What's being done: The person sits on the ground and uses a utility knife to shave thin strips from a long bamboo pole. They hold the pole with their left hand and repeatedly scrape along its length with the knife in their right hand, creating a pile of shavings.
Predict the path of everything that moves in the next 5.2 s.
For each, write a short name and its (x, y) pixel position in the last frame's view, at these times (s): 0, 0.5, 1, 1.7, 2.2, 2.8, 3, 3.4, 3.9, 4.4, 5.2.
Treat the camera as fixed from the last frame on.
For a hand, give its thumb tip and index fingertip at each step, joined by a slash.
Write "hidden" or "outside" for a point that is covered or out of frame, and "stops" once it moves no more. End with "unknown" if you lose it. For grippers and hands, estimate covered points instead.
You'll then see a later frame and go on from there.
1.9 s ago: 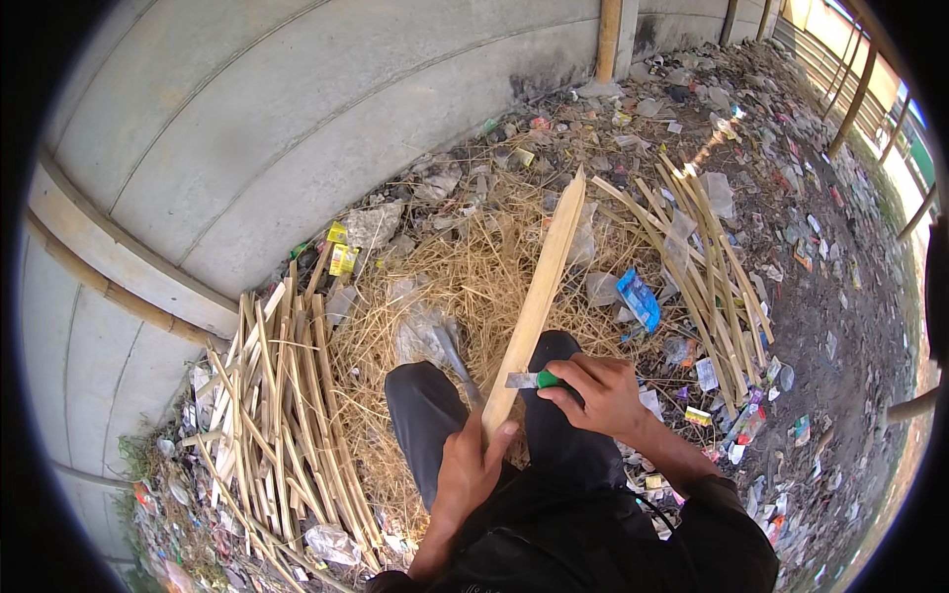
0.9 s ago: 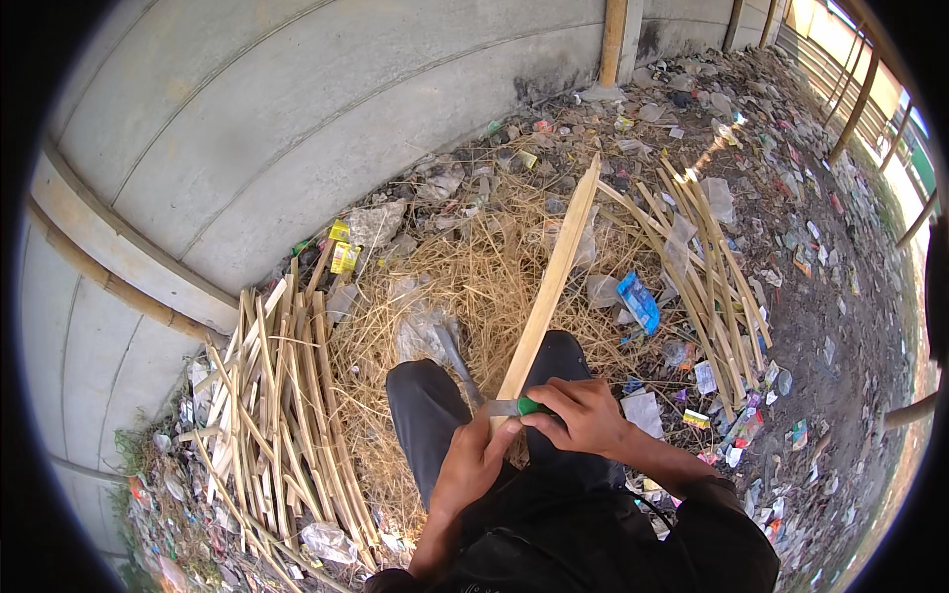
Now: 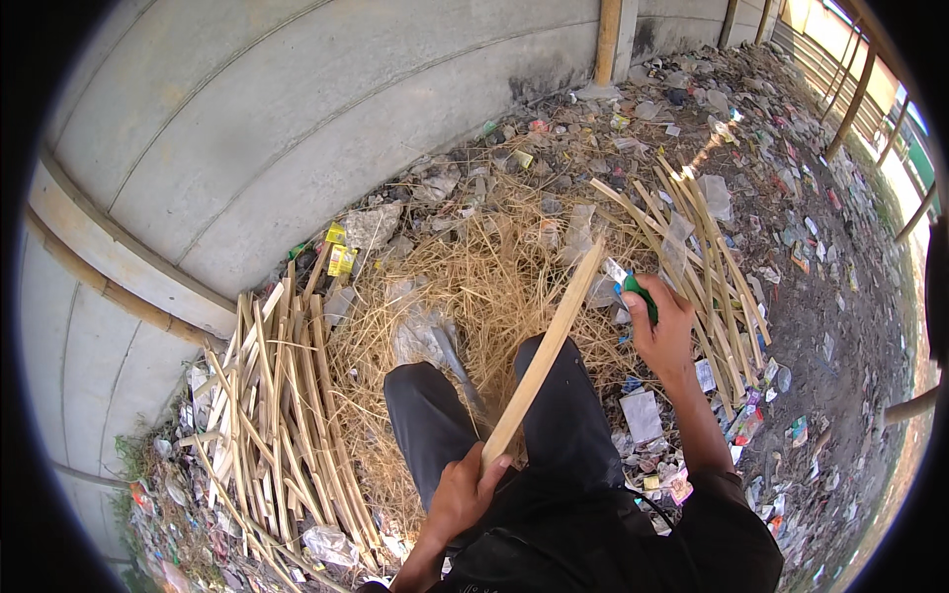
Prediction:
long bamboo strip: (544, 356) (536, 328) (537, 330) (524, 334) (525, 335) (514, 345) (522, 341) (521, 337) (522, 337) (515, 340) (524, 338)
green utility knife: (632, 285) (530, 402) (557, 360) (529, 398) (524, 401) (555, 368) (530, 396) (523, 400) (538, 377) (531, 389) (536, 379)
left hand: (507, 457)/(492, 456) (523, 424)/(495, 409) (516, 431)/(489, 423) (518, 426)/(477, 415) (517, 426)/(474, 419) (507, 434)/(466, 435) (517, 427)/(471, 416) stops
right hand: (623, 294)/(631, 281) (526, 414)/(535, 396) (550, 374)/(563, 356) (526, 413)/(534, 392) (522, 414)/(530, 394) (549, 380)/(558, 364) (526, 410)/(533, 392) (522, 413)/(530, 395) (541, 376)/(552, 362) (527, 402)/(536, 383) (531, 393)/(542, 375)

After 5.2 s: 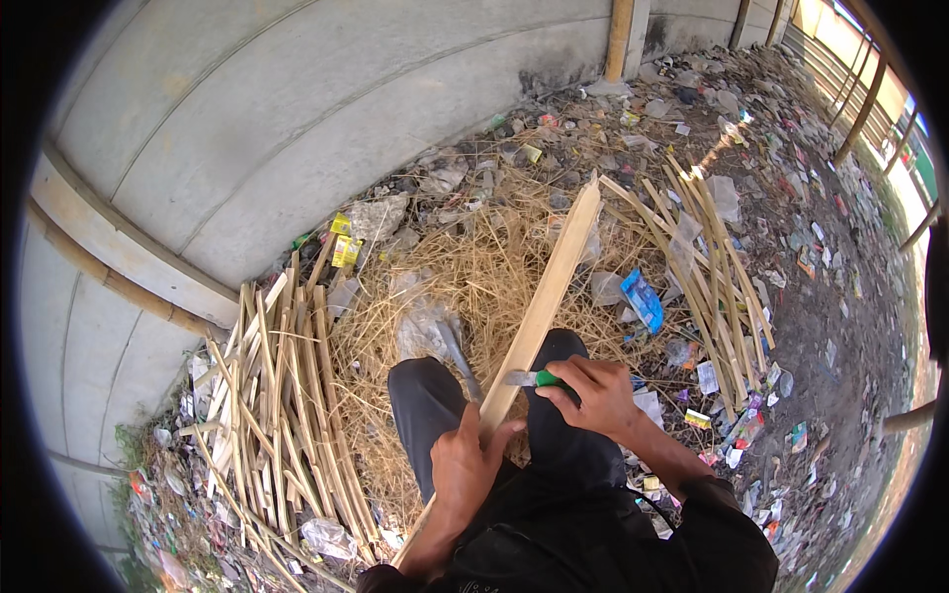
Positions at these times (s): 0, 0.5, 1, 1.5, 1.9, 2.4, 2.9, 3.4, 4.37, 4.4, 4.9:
long bamboo strip: (531, 335) (523, 353) (535, 334) (547, 372) (541, 331) (548, 329) (548, 337) (544, 329) stops
green utility knife: (543, 378) (577, 348) (539, 390) (632, 281) (561, 375) (542, 397) (581, 361) (541, 393) (551, 366) (558, 358) (575, 349)
left hand: (521, 424)/(475, 413) (515, 440)/(472, 427) (528, 423)/(488, 415) (533, 454)/(491, 445) (520, 428)/(501, 420) (525, 425)/(512, 412) (510, 432)/(513, 438) (522, 418)/(509, 412) (508, 427)/(489, 430) stops
right hand: (537, 391)/(548, 374) (571, 359)/(581, 341) (535, 403)/(545, 384) (624, 290)/(634, 280) (554, 387)/(564, 369) (539, 407)/(549, 388) (574, 370)/(583, 354) (538, 405)/(548, 388) (559, 361)/(569, 344) (564, 351)/(575, 335) (569, 361)/(580, 343)

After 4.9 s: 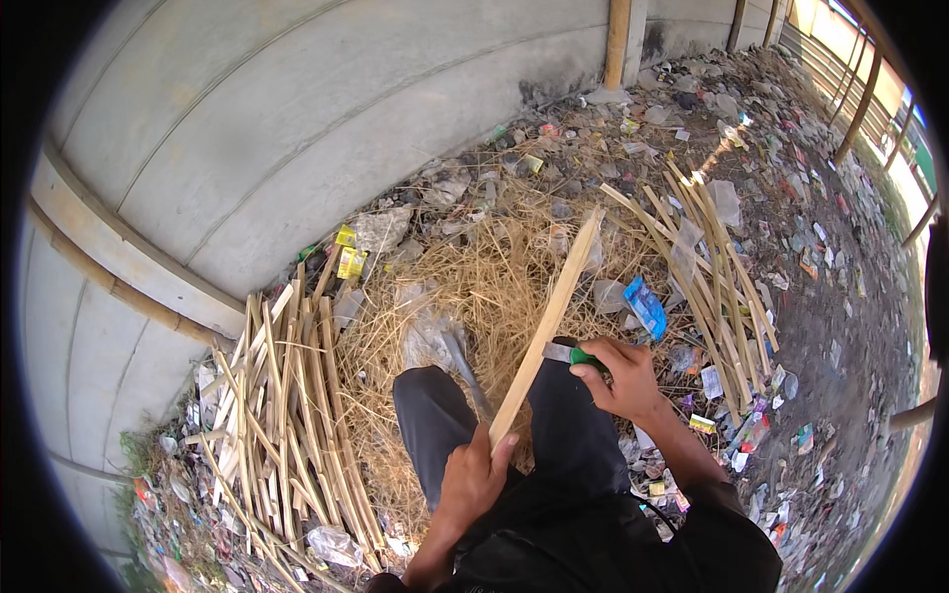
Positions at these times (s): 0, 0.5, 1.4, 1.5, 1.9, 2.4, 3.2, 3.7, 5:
long bamboo strip: (544, 338) (543, 347) (532, 371) (535, 363) (543, 352) (554, 381) (544, 347) (556, 373) (585, 289)
green utility knife: (577, 356) (545, 396) (610, 327) (578, 364) (548, 393) (636, 292) (609, 310) (638, 297) (564, 389)
left hand: (512, 435)/(493, 440) (522, 429)/(489, 424) (508, 447)/(480, 452) (514, 437)/(483, 440) (526, 426)/(490, 421) (523, 459)/(494, 459) (536, 415)/(496, 403) (521, 449)/(467, 393) (518, 436)/(487, 430)
right hand: (570, 369)/(582, 350) (543, 408)/(552, 392) (604, 338)/(614, 322) (572, 375)/(583, 359) (546, 405)/(554, 390) (633, 297)/(639, 288) (590, 306)/(576, 300) (617, 295)/(614, 303) (553, 405)/(563, 377)

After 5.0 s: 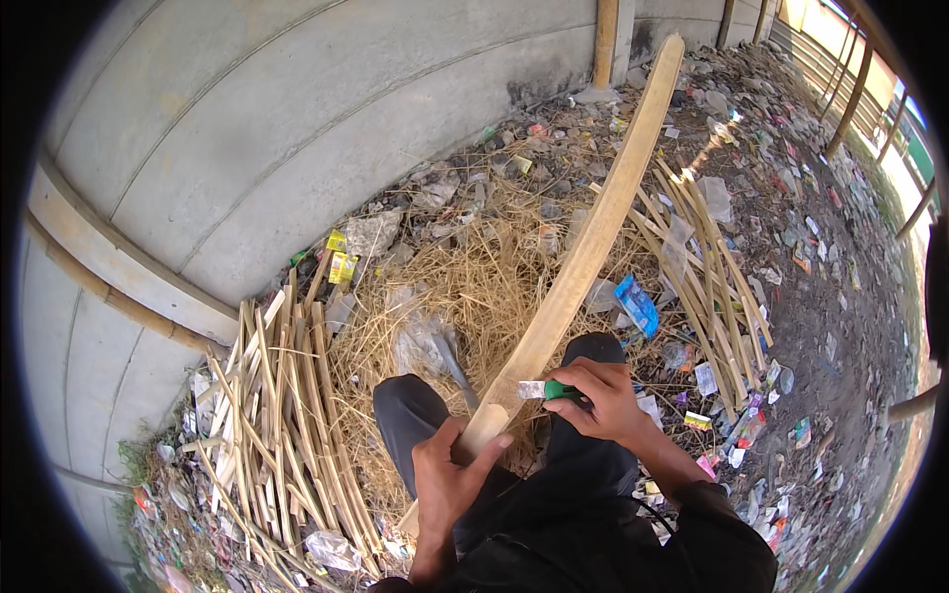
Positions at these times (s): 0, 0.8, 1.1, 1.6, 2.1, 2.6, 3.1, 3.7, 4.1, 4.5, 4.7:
long bamboo strip: (571, 289) (577, 280) (579, 274) (570, 275) (570, 286) (570, 296) (587, 300) (580, 310) (562, 310) (559, 316) (577, 303)
green utility knife: (552, 390) (545, 404) (542, 407) (537, 406) (573, 362) (571, 362) (569, 374) (629, 306) (599, 352) (592, 346) (586, 354)
left hand: (507, 438)/(476, 432) (513, 441)/(498, 431) (511, 438)/(508, 427) (507, 436)/(499, 433) (504, 444)/(492, 448) (505, 447)/(493, 439) (518, 456)/(504, 438) (508, 470)/(487, 469) (499, 462)/(473, 463) (506, 455)/(466, 433) (525, 437)/(483, 401)
right hand: (542, 406)/(550, 378) (537, 422)/(544, 393) (536, 424)/(544, 396) (531, 421)/(539, 397) (561, 380)/(572, 359) (563, 377)/(573, 357) (563, 385)/(572, 364) (615, 318)/(628, 301) (571, 359)/(573, 338) (553, 354)/(545, 344) (545, 360)/(537, 358)

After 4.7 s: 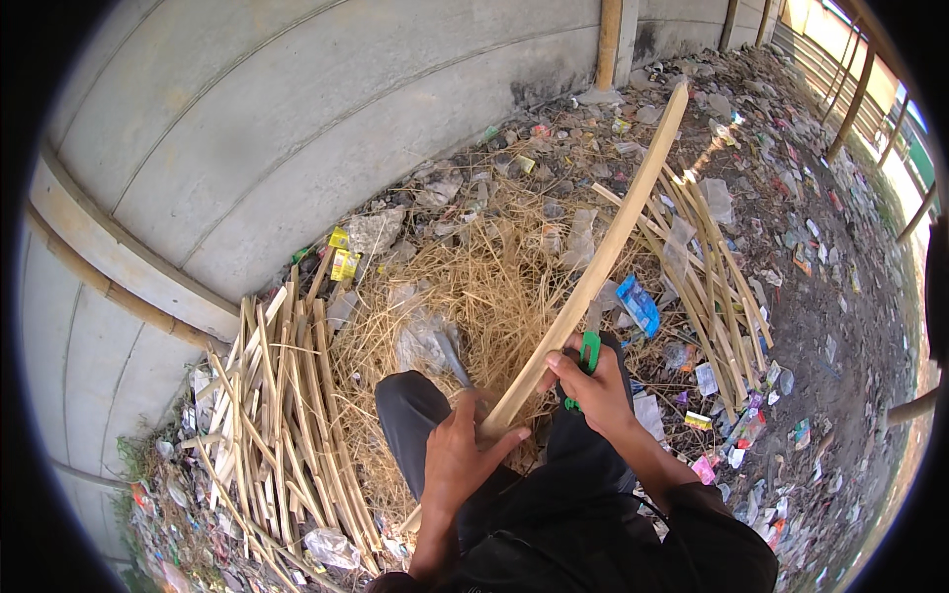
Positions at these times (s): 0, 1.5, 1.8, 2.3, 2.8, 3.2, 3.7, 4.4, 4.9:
long bamboo strip: (581, 299) (567, 272) (566, 269) (563, 268) (559, 275) (591, 305) (564, 275) (562, 285) (559, 293)
green utility knife: (590, 350) (534, 411) (532, 417) (531, 416) (539, 402) (649, 290) (530, 419) (565, 372) (559, 391)
left hand: (529, 434)/(487, 397) (553, 424)/(517, 385) (548, 425)/(522, 382) (550, 424)/(522, 384) (535, 419)/(515, 390) (535, 461)/(513, 436) (549, 438)/(508, 397) (544, 444)/(514, 411) (526, 431)/(504, 417)
right hand: (550, 356)/(542, 354) (533, 426)/(536, 397) (533, 427)/(534, 404) (534, 423)/(534, 402) (535, 415)/(540, 386) (640, 297)/(649, 285) (523, 432)/(531, 406) (555, 383)/(568, 361) (550, 404)/(559, 383)

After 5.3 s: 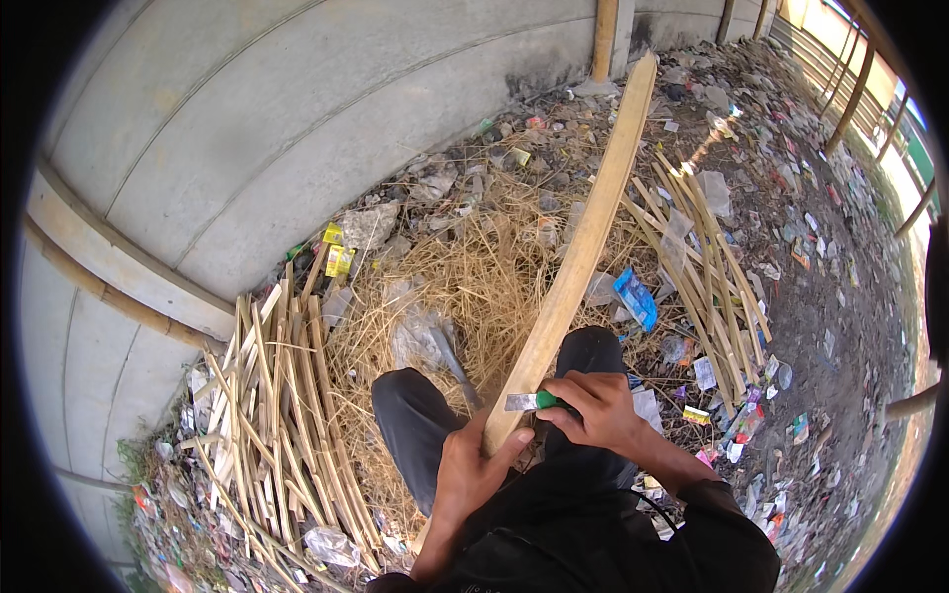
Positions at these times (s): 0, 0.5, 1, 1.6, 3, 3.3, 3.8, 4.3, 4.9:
long bamboo strip: (571, 285) (560, 290) (572, 319) (572, 303) (570, 280) (567, 282) (565, 307) (563, 290) (588, 323)
green utility knife: (543, 400) (557, 372) (639, 299) (588, 360) (534, 409) (534, 407) (626, 320) (538, 398) (605, 336)
left hand: (530, 433)/(507, 407) (519, 437)/(507, 423) (516, 463)/(495, 452) (518, 426)/(490, 404) (545, 425)/(531, 397) (542, 427)/(522, 401) (527, 447)/(503, 422) (529, 420)/(506, 405) (527, 447)/(529, 442)
right hand: (535, 415)/(545, 387) (551, 386)/(563, 361) (627, 308)/(631, 297) (542, 377)/(537, 362) (536, 422)/(540, 397) (535, 420)/(538, 394) (609, 331)/(622, 315) (533, 413)/(542, 387) (596, 345)/(606, 328)

